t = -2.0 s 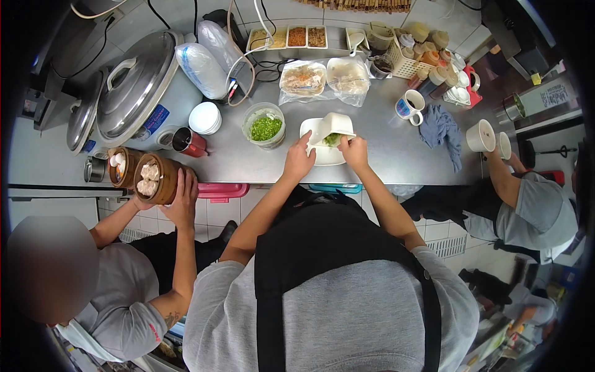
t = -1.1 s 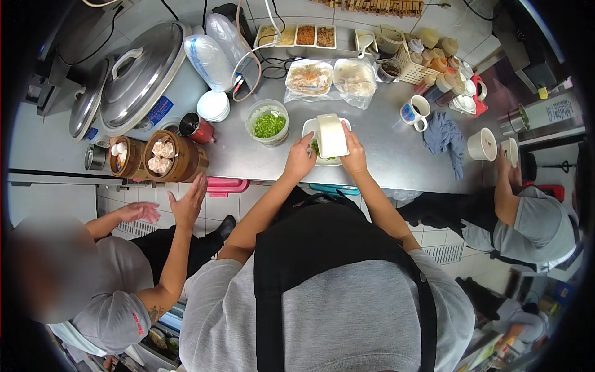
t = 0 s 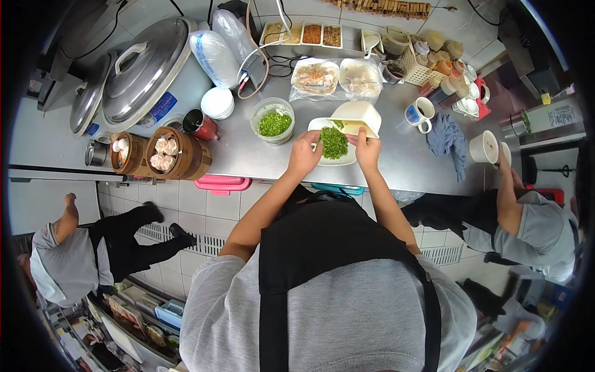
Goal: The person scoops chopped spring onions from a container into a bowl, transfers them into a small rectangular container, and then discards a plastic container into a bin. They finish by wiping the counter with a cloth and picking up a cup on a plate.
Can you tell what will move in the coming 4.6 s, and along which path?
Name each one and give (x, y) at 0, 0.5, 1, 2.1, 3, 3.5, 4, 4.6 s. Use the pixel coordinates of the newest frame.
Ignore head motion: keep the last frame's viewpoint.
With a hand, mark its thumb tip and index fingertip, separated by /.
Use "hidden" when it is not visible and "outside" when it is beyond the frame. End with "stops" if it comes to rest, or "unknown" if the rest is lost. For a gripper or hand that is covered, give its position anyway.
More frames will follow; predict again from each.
small rectangular cream container: (356, 119) (343, 131) (352, 119) (376, 119) (386, 147) (393, 140) stops
white square dish: (332, 141) (332, 141) (332, 141) (332, 141) (332, 141) (337, 142) (372, 150) (466, 158)
left hand: (321, 143)/(319, 130) (325, 145)/(321, 135) (343, 140)/(351, 128) (327, 149)/(329, 137) (333, 129)/(336, 128) (331, 138)/(332, 133) (276, 113)/(276, 111) (257, 126)/(258, 129)
right hand: (361, 128)/(354, 129) (353, 138)/(355, 128) (356, 131)/(351, 136) (381, 128)/(373, 129) (395, 149)/(392, 159) (349, 151)/(346, 163) (411, 136)/(404, 152) (493, 183)/(479, 207)

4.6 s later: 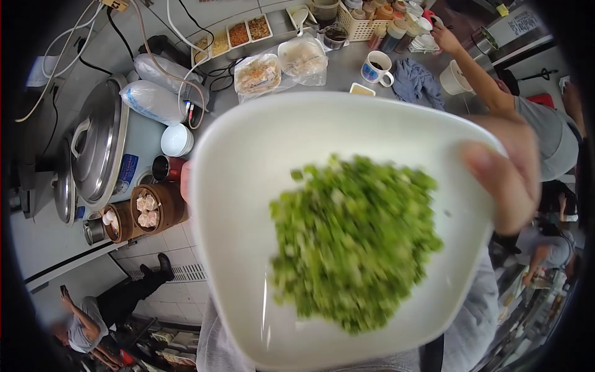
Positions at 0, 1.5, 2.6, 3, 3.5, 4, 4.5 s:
white square dish: (346, 228) (302, 143) (307, 133) (307, 132) (307, 121) (327, 98) (310, 111)
small round white bowl: (176, 139) (176, 139) (176, 139) (174, 140) (176, 146) (297, 141) (296, 142)
left hand: (204, 161)/(207, 162) (292, 155)/(298, 151) (216, 150)/(212, 150) (188, 140)/(183, 139) (184, 156)/(181, 153) (296, 162)/(297, 158) (306, 153)/(295, 139)
right hand: (470, 153)/(459, 182) (325, 147)/(325, 155) (325, 146)/(324, 153) (324, 149)/(319, 152) (329, 138)/(322, 139) (351, 113)/(346, 111) (335, 122)/(333, 119)

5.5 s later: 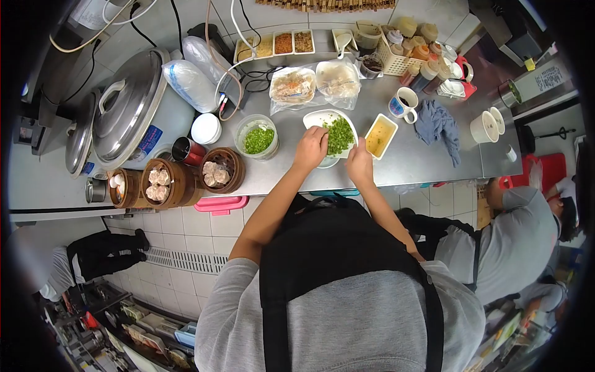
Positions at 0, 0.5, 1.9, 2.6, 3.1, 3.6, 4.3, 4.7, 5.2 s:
white square dish: (333, 132) (331, 132) (329, 130) (329, 130) (332, 129) (348, 123) (417, 158) (413, 151) (413, 151)
left hand: (326, 136)/(326, 128) (327, 141)/(324, 130) (333, 147)/(333, 138) (328, 146)/(330, 139) (329, 153)/(330, 151) (322, 156)/(322, 152) (323, 139)/(327, 138) (307, 138)/(307, 135) (306, 152)/(303, 148)
right hand: (354, 147)/(356, 141) (353, 146)/(356, 139) (352, 150)/(355, 143) (353, 150)/(356, 138) (357, 147)/(360, 136) (370, 144)/(373, 136) (411, 175)/(406, 172) (402, 169)/(395, 185) (337, 151)/(336, 159)

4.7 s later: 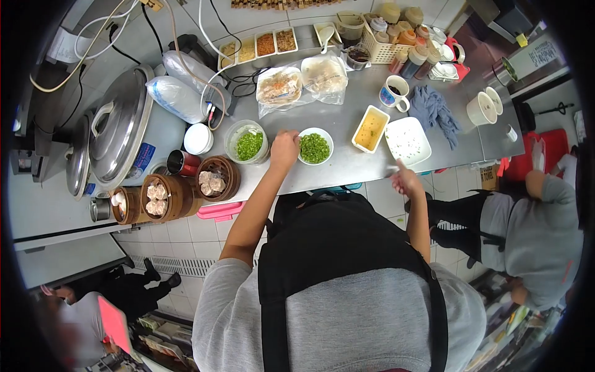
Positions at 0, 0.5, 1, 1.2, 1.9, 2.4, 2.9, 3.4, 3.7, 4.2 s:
small round white bowl: (314, 147) (313, 148) (339, 142) (375, 182) (367, 84) (365, 80) stops
clear plastic cover sheet: (324, 79) (324, 79) (324, 79) (324, 79) (324, 79) (324, 79) (324, 79) (322, 74) (314, 82) (313, 83)
left hand: (297, 138)/(297, 135) (297, 153)/(294, 149) (292, 153)/(296, 153) (292, 161)/(297, 160) (316, 147)/(317, 150) (335, 126)/(329, 120) (328, 110)/(322, 106) (315, 86)/(310, 70) (309, 91)/(303, 77) (294, 95)/(295, 91)
right hand: (397, 160)/(392, 177) (328, 149)/(328, 157) (367, 125)/(361, 135) (413, 120)/(400, 135) (382, 93)/(377, 99) (363, 91)/(360, 89) (352, 84)/(348, 87) (339, 87)/(340, 87) (330, 87)/(331, 86) (335, 89)/(330, 88)

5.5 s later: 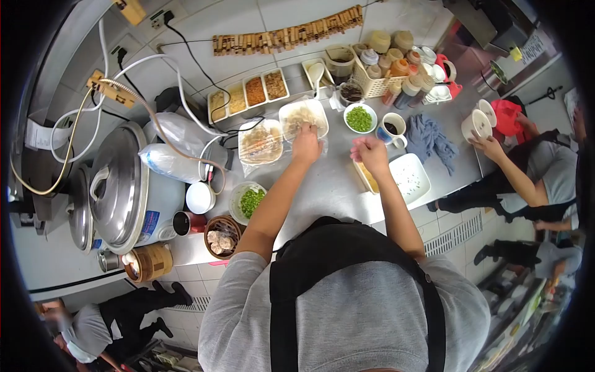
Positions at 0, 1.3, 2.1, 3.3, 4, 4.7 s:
small rectangular cream container: (367, 175) (381, 171) (340, 189) (258, 301) outside outside
blue-grey cloth: (430, 139) (430, 139) (430, 139) (488, 96) (228, 353) outside
left hand: (319, 142)/(315, 127) (315, 238)/(305, 225) (310, 216)/(308, 211) (248, 314)/(258, 296) outside outside
right hand: (357, 143)/(353, 146) (397, 185)/(398, 185) (354, 202)/(358, 204) (493, 108)/(491, 99) outside/(217, 366) outside

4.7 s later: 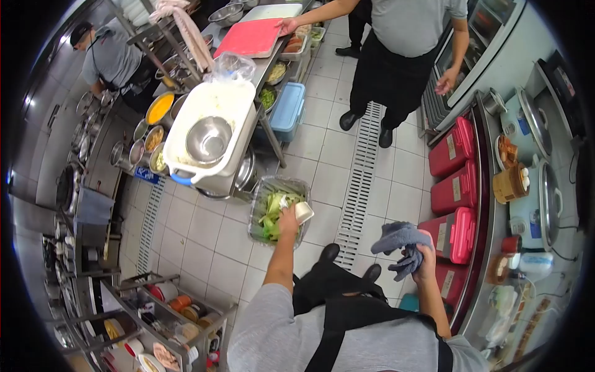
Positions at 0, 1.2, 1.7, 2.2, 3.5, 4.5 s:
small rectangular cream container: (301, 213) (273, 176) (279, 165) (279, 194) (439, 226) (450, 337)
blue-grey cloth: (402, 247) (289, 204) (310, 178) (364, 230) (367, 313) (439, 334)
left hand: (300, 223)/(294, 203) (258, 170)/(263, 164) (269, 155)/(269, 148) (286, 188)/(276, 173) (438, 215)/(440, 227) (456, 338)/(461, 337)
right hand: (419, 246)/(418, 232) (269, 177)/(262, 183) (282, 163)/(277, 151) (356, 216)/(348, 210) (370, 305)/(369, 304) (441, 325)/(446, 319)

